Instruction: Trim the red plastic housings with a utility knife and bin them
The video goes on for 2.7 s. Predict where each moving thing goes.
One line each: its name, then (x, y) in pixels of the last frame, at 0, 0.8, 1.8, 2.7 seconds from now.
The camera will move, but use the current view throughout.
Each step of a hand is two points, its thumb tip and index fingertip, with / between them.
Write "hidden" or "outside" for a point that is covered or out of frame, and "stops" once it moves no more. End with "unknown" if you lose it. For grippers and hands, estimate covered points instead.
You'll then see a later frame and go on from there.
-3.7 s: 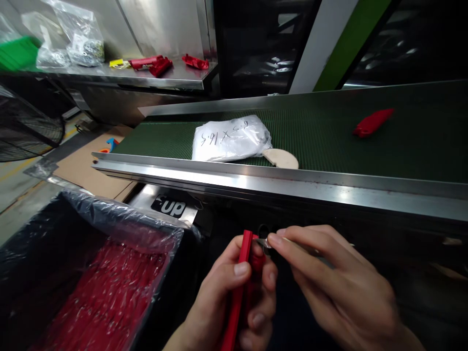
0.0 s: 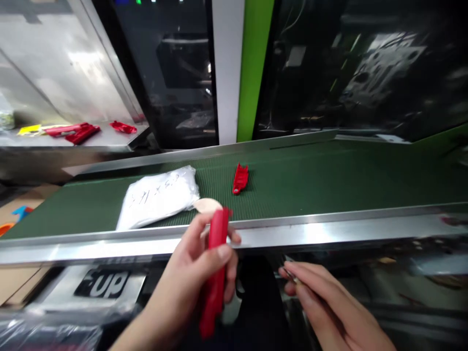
red plastic housing: (215, 270) outside outside outside
slim utility knife: hidden (190, 330) outside (195, 345)
left hand: (238, 238)/(237, 219) outside (128, 321)/(137, 322) outside

